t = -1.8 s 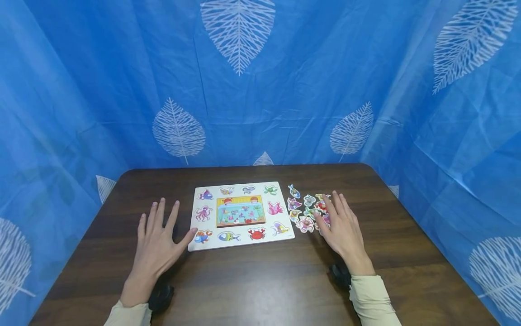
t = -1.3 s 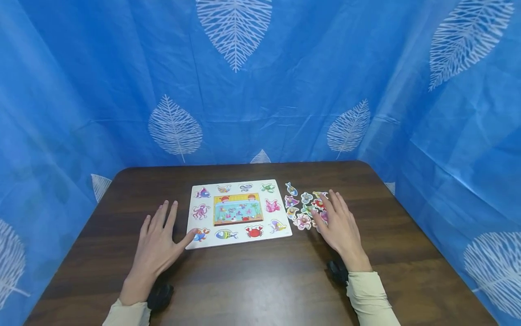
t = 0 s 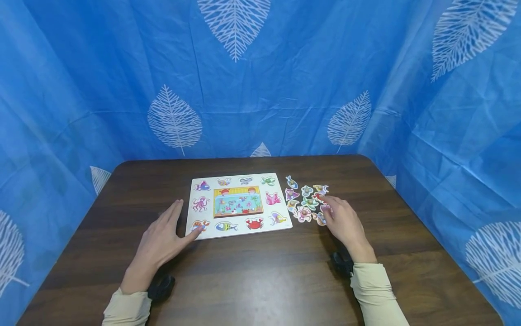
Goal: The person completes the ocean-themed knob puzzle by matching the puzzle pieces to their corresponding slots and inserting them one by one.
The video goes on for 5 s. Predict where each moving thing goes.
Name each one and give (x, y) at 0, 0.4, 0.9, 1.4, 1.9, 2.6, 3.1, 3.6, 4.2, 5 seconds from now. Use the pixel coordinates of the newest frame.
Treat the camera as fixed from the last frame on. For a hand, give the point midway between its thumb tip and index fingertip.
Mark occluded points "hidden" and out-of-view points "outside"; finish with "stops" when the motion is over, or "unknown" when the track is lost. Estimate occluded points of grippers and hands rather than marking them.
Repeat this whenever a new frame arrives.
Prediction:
orange and blue lobster puzzle piece: (321, 219) (321, 219) (321, 219) (321, 219) (320, 220) (319, 219) (318, 218) (316, 217) (314, 216) (311, 214)
left hand: (191, 215) (194, 215) (197, 221) stops
right hand: (325, 204) (325, 211) (324, 217) (324, 218) (324, 220) (322, 220) (321, 219) (320, 218) (317, 217) (316, 215)

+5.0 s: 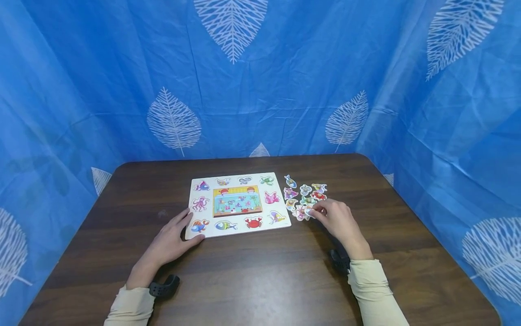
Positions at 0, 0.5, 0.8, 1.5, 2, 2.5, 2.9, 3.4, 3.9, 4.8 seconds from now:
orange and blue lobster puzzle piece: (309, 212) (306, 208) (303, 207) (295, 205) (289, 204) (283, 204) (278, 205) (272, 205) (264, 204) (242, 211)
right hand: (314, 213) (310, 211) (307, 210) (298, 206) (292, 205) (286, 205) (282, 207) (275, 206) (266, 204) (245, 211)

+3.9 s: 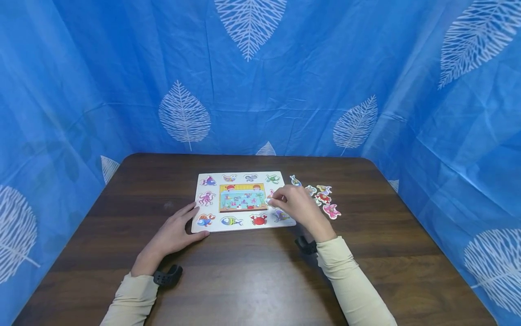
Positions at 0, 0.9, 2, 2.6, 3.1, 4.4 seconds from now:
orange and blue lobster puzzle piece: (269, 202) (248, 207) (232, 215) (221, 219) (216, 221) (209, 221)
right hand: (272, 202) (251, 208) (233, 216) (222, 220) (219, 222) (211, 223)

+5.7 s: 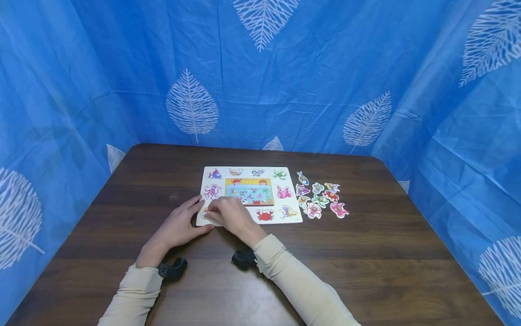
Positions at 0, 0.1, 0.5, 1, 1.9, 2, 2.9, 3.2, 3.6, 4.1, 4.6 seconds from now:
right hand: (207, 215) (207, 215) (207, 216) (208, 216) (218, 209) (221, 207) (245, 190) (254, 185) (268, 179) (287, 176) (296, 179)

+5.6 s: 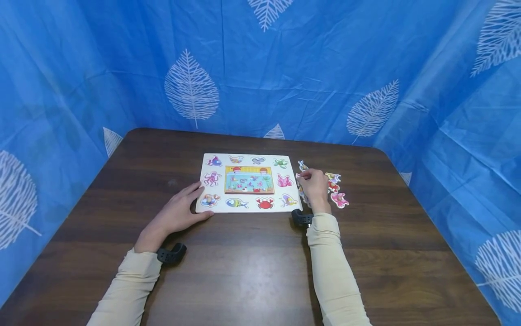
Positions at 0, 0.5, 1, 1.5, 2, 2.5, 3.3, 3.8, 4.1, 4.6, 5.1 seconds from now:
purple angelfish puzzle piece: (301, 178) (300, 176) (297, 175) (291, 174) (284, 171) (276, 168) (263, 166) (254, 165) (249, 166) (239, 167) (233, 168)
right hand: (302, 176) (303, 175) (303, 173) (297, 171) (288, 169) (280, 166) (266, 165) (257, 164) (252, 164) (243, 166) (236, 165)

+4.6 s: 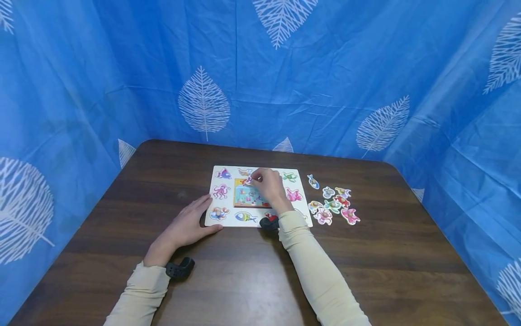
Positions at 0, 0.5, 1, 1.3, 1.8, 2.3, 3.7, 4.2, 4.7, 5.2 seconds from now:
purple angelfish puzzle piece: (249, 180) (242, 181) (238, 180) (235, 179) (231, 177) (227, 176) (222, 173) stops
right hand: (252, 179) (245, 177) (241, 177) (239, 177) (235, 177) (231, 175) (223, 172) (223, 172) (224, 172) (229, 170)

